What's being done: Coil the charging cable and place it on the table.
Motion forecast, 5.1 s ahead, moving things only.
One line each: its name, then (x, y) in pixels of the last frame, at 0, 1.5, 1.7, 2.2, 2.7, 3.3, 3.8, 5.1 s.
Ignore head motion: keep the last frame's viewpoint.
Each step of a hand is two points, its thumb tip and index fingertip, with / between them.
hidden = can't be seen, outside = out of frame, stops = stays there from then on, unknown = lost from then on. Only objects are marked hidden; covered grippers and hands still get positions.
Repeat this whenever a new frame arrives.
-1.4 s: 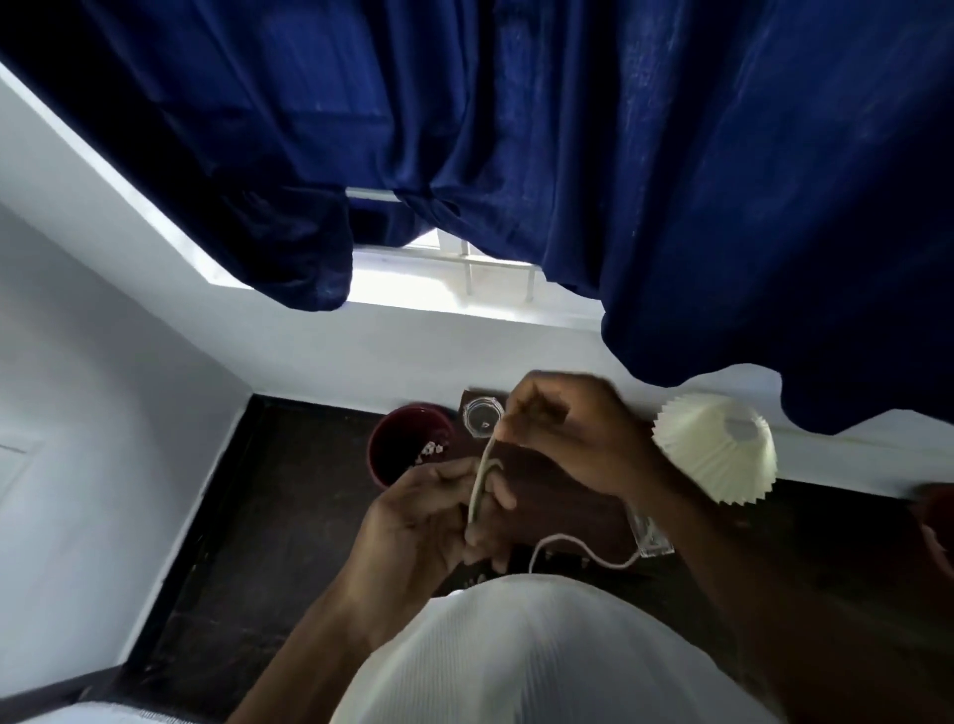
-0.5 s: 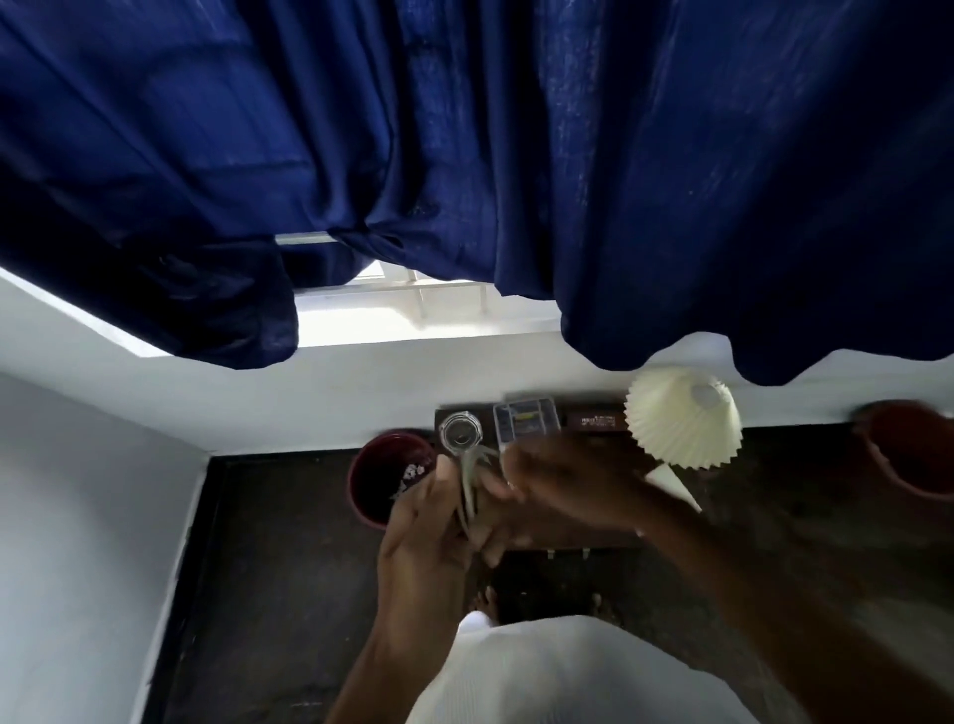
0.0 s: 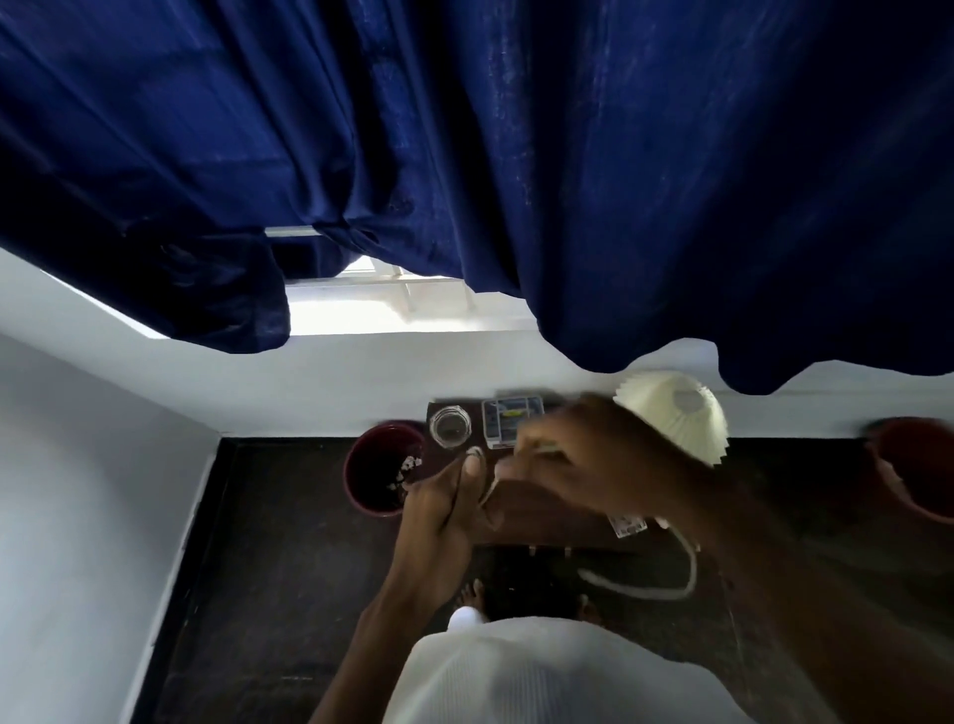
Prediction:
white charging cable: (489, 481) (500, 507) (498, 511) (472, 484) (482, 471) (455, 455) (494, 455) (489, 489)
left hand: (475, 452)/(492, 504) (479, 512)/(516, 501) (478, 492)/(507, 543) (435, 428)/(439, 516) (468, 433)/(479, 510) (484, 441)/(485, 474) (484, 444)/(484, 439) (465, 473)/(480, 463)
right hand: (491, 468)/(524, 469) (493, 500)/(511, 481) (478, 455)/(476, 457) (510, 460)/(497, 509) (484, 481)/(481, 477) (487, 447)/(473, 438) (508, 432)/(502, 435) (505, 486)/(500, 475)

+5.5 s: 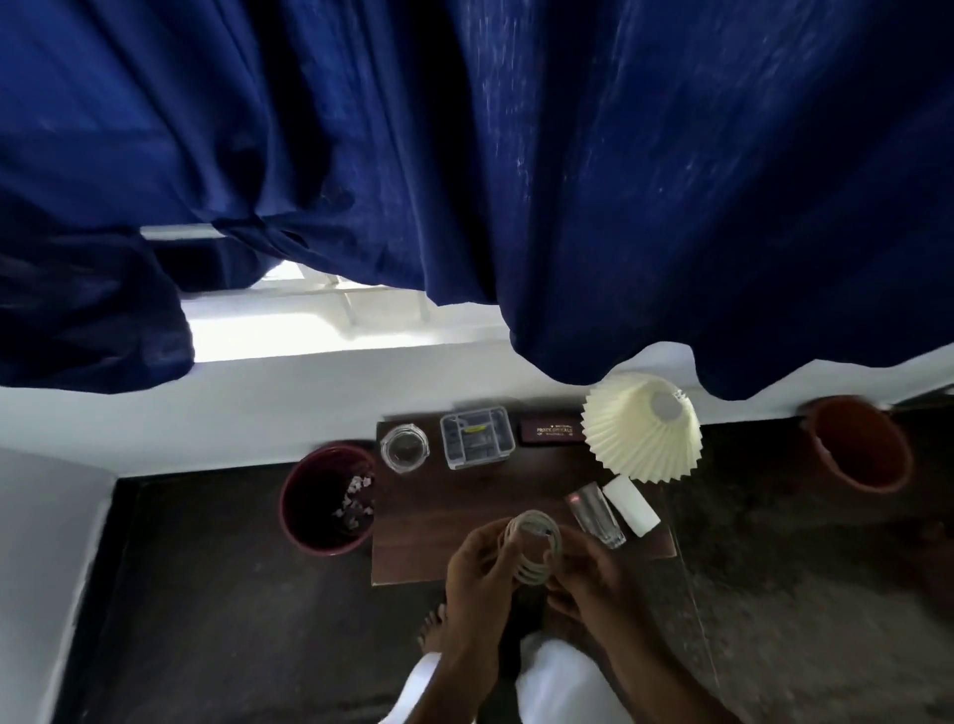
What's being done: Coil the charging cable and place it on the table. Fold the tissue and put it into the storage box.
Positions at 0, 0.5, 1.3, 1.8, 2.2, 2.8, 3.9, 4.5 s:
white charging cable: (532, 546) (553, 466) stops
left hand: (518, 538)/(520, 528) (540, 467)/(539, 463) (547, 466)/(543, 464) (532, 475)/(530, 471) (440, 451)/(428, 439) (442, 452)/(437, 438) (443, 452)/(436, 438) (587, 514)/(597, 509)
right hand: (548, 556)/(546, 534) (568, 465)/(565, 457) (563, 463)/(566, 460) (554, 474)/(558, 457) (509, 452)/(509, 430) (501, 455)/(498, 433) (505, 455)/(506, 435) (646, 521)/(650, 513)

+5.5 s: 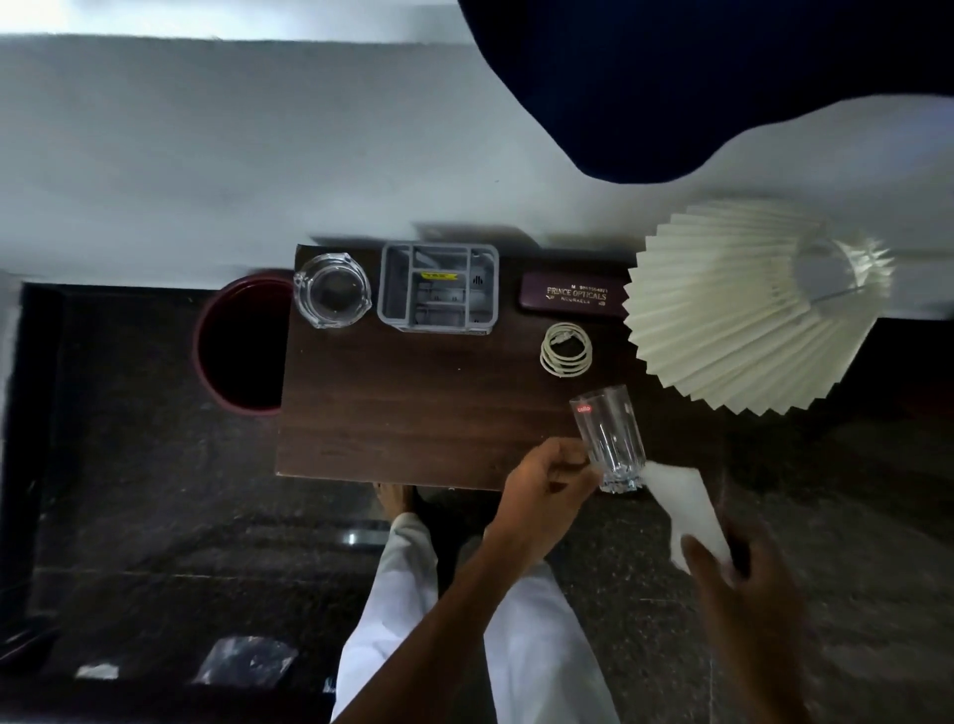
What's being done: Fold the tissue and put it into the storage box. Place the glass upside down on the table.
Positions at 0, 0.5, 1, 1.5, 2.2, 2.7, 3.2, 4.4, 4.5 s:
white tissue: (689, 514) (544, 399) (511, 285) (495, 265) (501, 276) (482, 287) stops
clear drinking glass: (608, 439) (608, 439) (608, 439) (608, 439) (608, 439) (608, 439) (592, 418) (538, 441) (507, 434)
left hand: (596, 467)/(594, 452) (494, 327)/(516, 340) (460, 283)/(449, 262) (462, 258)/(506, 290) (468, 263)/(512, 292) (439, 263)/(486, 274) (484, 367)/(499, 357) (483, 423)/(498, 405) (459, 418)/(480, 399)
right hand: (681, 540)/(705, 531) (528, 424)/(562, 390) (511, 271)/(533, 254) (486, 253)/(495, 248) (502, 272)/(499, 279) (514, 253)/(479, 271) (565, 420)/(573, 395) (507, 461)/(560, 398) (475, 461)/(527, 386)

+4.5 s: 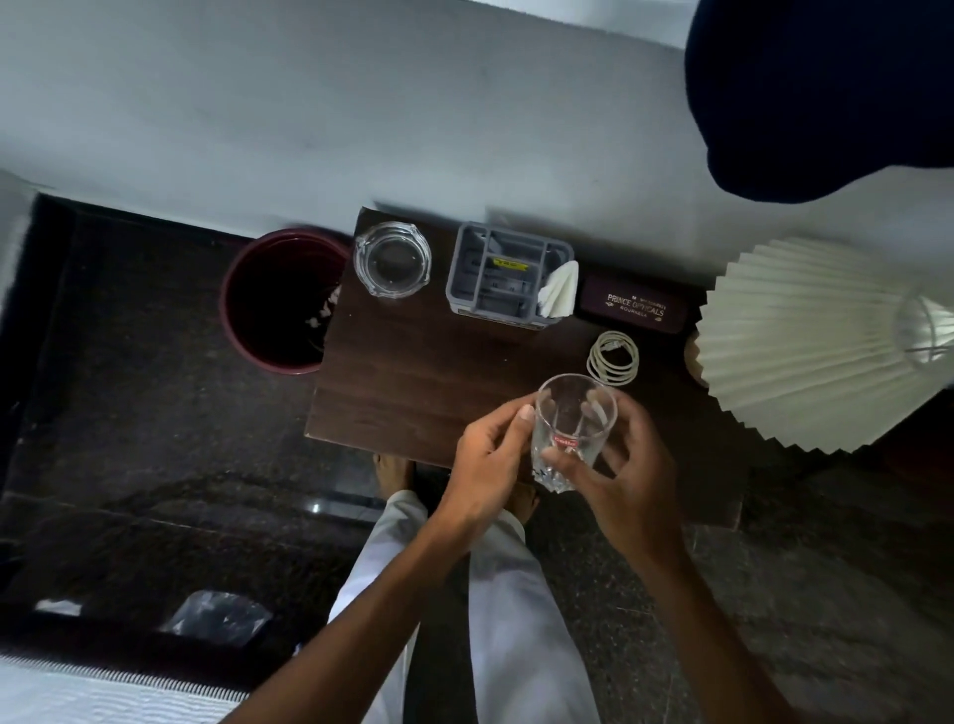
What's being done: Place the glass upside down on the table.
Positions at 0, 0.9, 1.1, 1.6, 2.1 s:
clear drinking glass: (569, 431) (378, 252) (374, 236) stops
left hand: (524, 408)/(543, 393) (340, 250)/(355, 242) (343, 230)/(358, 223) (358, 233)/(365, 225) (355, 234)/(363, 228)
right hand: (546, 453)/(597, 388) (362, 295)/(395, 219) (358, 270)/(387, 208) (373, 263)/(396, 211) (363, 266)/(390, 217)

